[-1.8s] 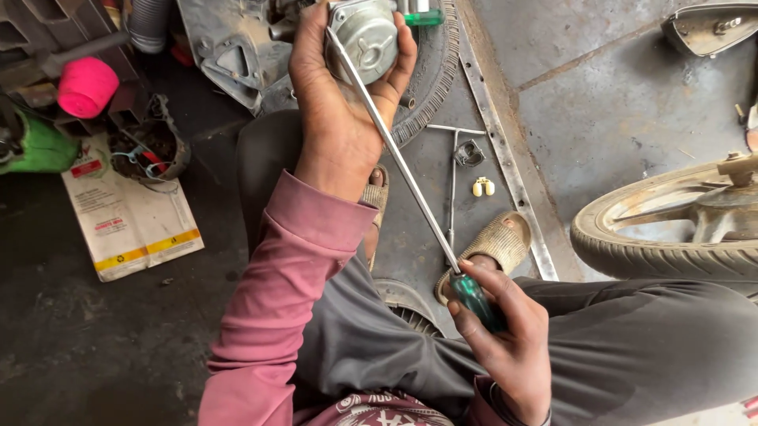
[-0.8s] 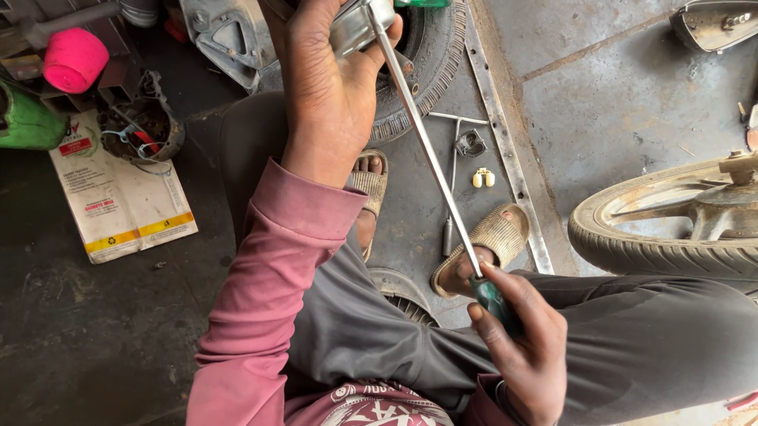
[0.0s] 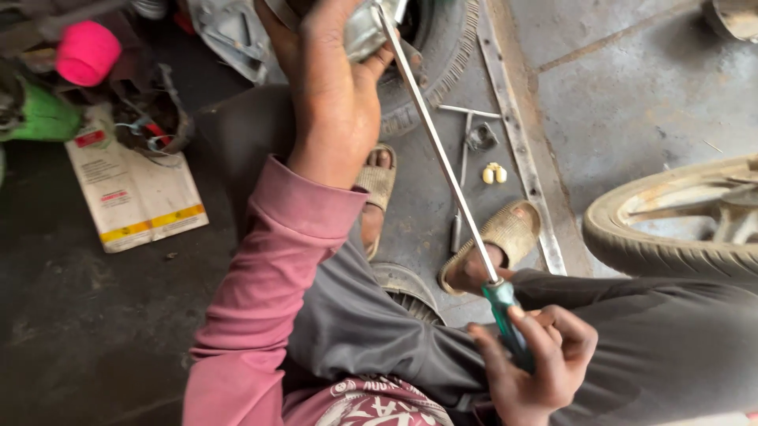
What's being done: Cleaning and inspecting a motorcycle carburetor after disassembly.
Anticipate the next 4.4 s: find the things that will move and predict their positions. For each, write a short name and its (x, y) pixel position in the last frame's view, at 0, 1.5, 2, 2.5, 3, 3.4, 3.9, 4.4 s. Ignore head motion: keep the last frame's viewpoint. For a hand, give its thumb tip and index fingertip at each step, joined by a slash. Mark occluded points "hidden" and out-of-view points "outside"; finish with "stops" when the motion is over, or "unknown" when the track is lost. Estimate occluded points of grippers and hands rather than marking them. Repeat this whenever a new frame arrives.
silver carburetor body: (361, 24) (372, 29) (372, 33) (370, 13) outside (369, 0) (368, 1) (361, 3)
long green-handled screwdriver: (454, 185) (476, 175) (482, 186) (542, 161) (515, 175) (466, 201) (483, 201) (484, 204)
left hand: (347, 1)/outside (361, 6)/outside (350, 12)/outside outside outside outside (373, 2)/outside (382, 9)/outside
right hand: (479, 325)/(524, 311) (527, 299)/(528, 267) (537, 343)/(561, 283) (584, 348)/(577, 297) (523, 338)/(520, 287) (504, 333)/(521, 290) (513, 326)/(539, 289) (522, 324)/(541, 301)

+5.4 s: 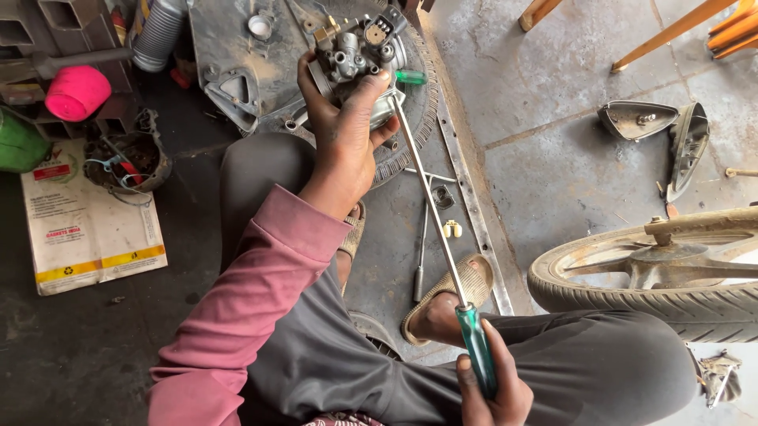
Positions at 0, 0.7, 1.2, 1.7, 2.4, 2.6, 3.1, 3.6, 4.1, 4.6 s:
silver carburetor body: (356, 66) (362, 68) (366, 60) (373, 73) (387, 67) (395, 68) (382, 67) (380, 70) (380, 72) (393, 76)
long green-handled screwdriver: (444, 241) (444, 246) (440, 246) (450, 253) (448, 251) (456, 256) (449, 247) stops
left hand: (380, 79)/(318, 50) (383, 83)/(322, 52) (392, 83)/(318, 35) (397, 90)/(336, 51) (408, 87)/(352, 45) (411, 91)/(354, 48) (401, 88)/(343, 40) (400, 90)/(333, 41) (401, 90)/(339, 44) (413, 95)/(355, 45)
right hand: (464, 357)/(489, 325) (461, 354)/(493, 333) (477, 359)/(460, 340) (457, 360)/(488, 330) (465, 356)/(474, 325) (463, 350)/(493, 320) (467, 351)/(483, 323) (466, 353)/(477, 324) (476, 357)/(476, 327) (497, 351)/(462, 324)

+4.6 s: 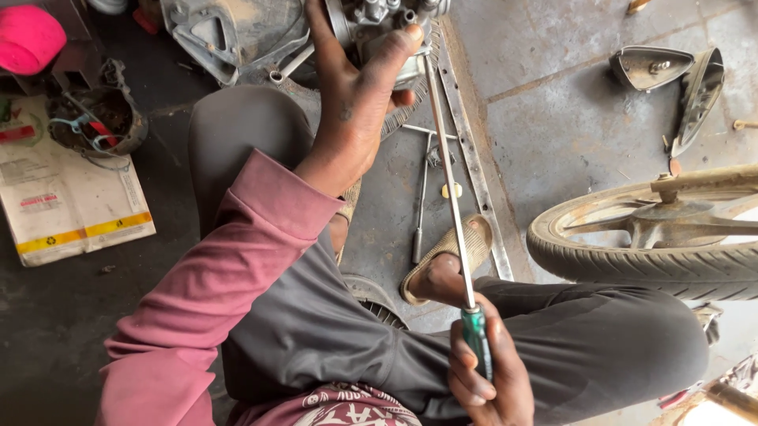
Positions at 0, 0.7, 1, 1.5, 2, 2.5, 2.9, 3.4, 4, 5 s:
silver carburetor body: (386, 19) (448, 69) (497, 114) (417, 166) (451, 166) (458, 144) (460, 149) (468, 143) (469, 144) (527, 120)
long green-handled screwdriver: (456, 215) (600, 271) (656, 324) (617, 288) (556, 188) (528, 141) (505, 145) (485, 189) stops
cream plastic carburetor float: (451, 191) (451, 191) (451, 191) (451, 191) (451, 191) (451, 191) (451, 191) (451, 191) (445, 178) (712, 157)
left hand: (410, 40)/outside (450, 96)/(416, 26) (490, 168)/(480, 62) (414, 191)/(403, 139) (445, 185)/(439, 146) (455, 163)/(449, 127) (459, 167)/(449, 133) (464, 164)/(460, 127) (467, 155)/(446, 122) (497, 177)/(500, 90)
right hand: (500, 324)/(465, 296) (571, 364)/(558, 327) (582, 371)/(605, 329) (573, 338)/(577, 295) (630, 299)/(633, 272) (533, 176)/(543, 164) (530, 179)/(533, 169) (517, 136)/(521, 133) (481, 144)/(508, 120) (711, 161)/outside

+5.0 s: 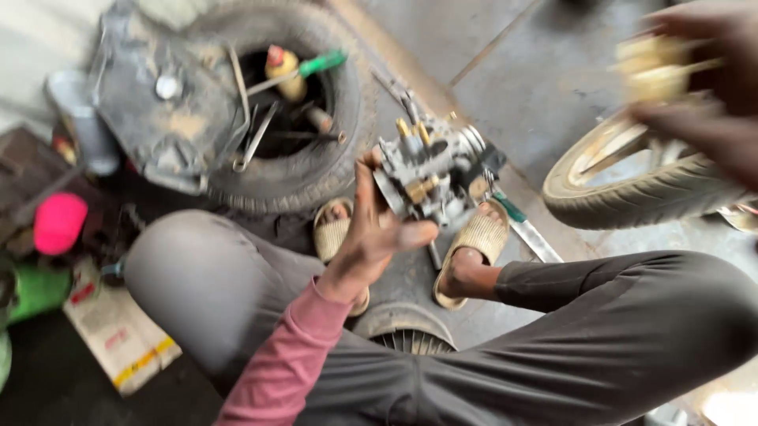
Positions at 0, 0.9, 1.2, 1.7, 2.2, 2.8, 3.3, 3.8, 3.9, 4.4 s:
silver carburetor body: (432, 172) (448, 304) (464, 307) (458, 325) (486, 341) (463, 318) (467, 323) (469, 349) stops
cream plastic carburetor float: (655, 69) (445, 214) (450, 224) (429, 273) (477, 296) (463, 315) (452, 302) (459, 289) (458, 290) (454, 285)
left hand: (431, 232)/(402, 155) (434, 216)/(475, 229) (444, 226)/(460, 251) (425, 265)/(441, 280) (445, 280)/(468, 284) (432, 266)/(452, 280) (425, 270)/(448, 281) (438, 278)/(459, 284) (439, 280)/(461, 284) (444, 276)/(466, 291)
right hand: (608, 123)/(630, 32) (457, 236)/(444, 191) (459, 248)/(434, 199) (485, 192)/(475, 164) (435, 188)/(432, 182) (432, 178)/(439, 173) (436, 182)/(441, 180) (494, 156)/(484, 151) (503, 190)/(486, 179) (487, 243)/(478, 240)

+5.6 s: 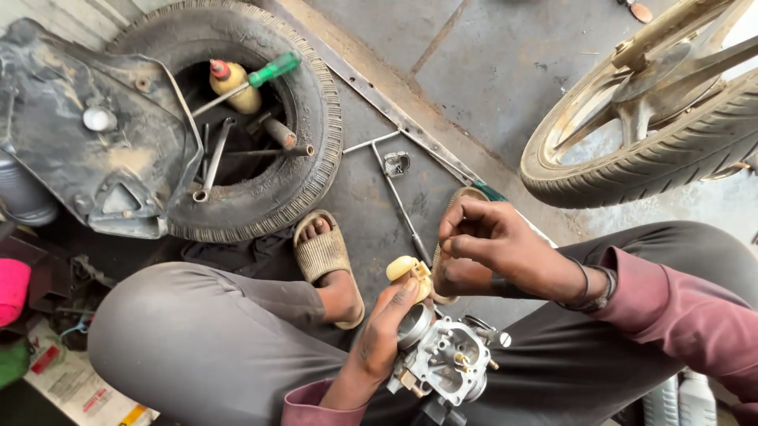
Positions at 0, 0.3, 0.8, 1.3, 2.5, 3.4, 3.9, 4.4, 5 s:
silver carburetor body: (447, 359) (444, 361) (451, 358) (457, 356) (459, 346) (446, 321) (446, 325) (450, 331) (429, 312)
cream plastic carburetor float: (410, 276) (407, 278) (415, 272) (420, 272) (419, 270) (410, 264) (414, 265) (417, 258) (426, 226)
left hand: (411, 281)/(434, 298) (406, 280)/(430, 298) (412, 279)/(438, 294) (421, 279)/(449, 272) (423, 278)/(443, 261) (421, 268)/(421, 263) (427, 271)/(421, 270) (427, 269)/(419, 252) (376, 257)/(398, 249)
right hand: (449, 246)/(445, 238) (441, 256)/(430, 253) (442, 257)/(427, 239) (447, 259)/(435, 237) (439, 260)/(428, 243) (440, 258)/(423, 247) (443, 280)/(429, 247) (445, 265)/(435, 244) (457, 234)/(449, 216)

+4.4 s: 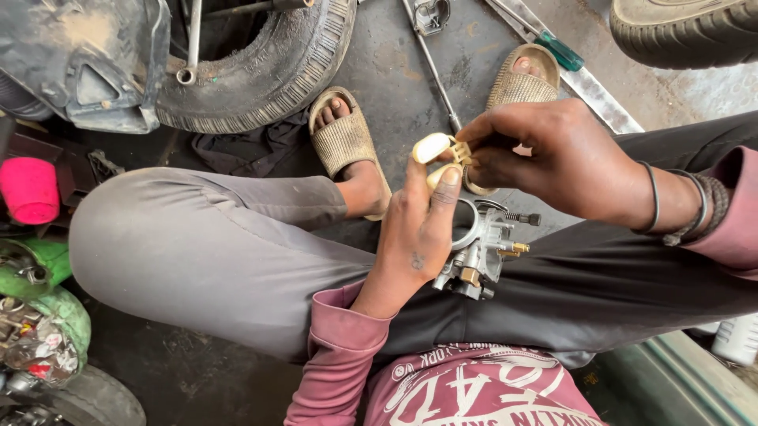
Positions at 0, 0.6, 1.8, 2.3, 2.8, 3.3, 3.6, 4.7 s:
silver carburetor body: (477, 246) (454, 222) (445, 281) (445, 281) (450, 277) (448, 273) (418, 265) (384, 294)
cream plastic carburetor float: (441, 157) (451, 113) (471, 285) (443, 309) (472, 303) (640, 226) (600, 204) (455, 232)
left hand: (452, 172)/(446, 148) (388, 156)/(418, 145) (438, 162)/(488, 197) (444, 170)/(483, 196) (454, 166)/(487, 190) (425, 163)/(468, 192) (360, 159)/(412, 182) (360, 358)/(351, 272)
right hand: (477, 166)/(465, 137) (495, 122)/(486, 95) (514, 264)/(484, 249) (477, 290)/(445, 286) (512, 273)/(482, 272) (707, 189)/(704, 200) (634, 167)/(613, 195) (461, 191)/(424, 194)

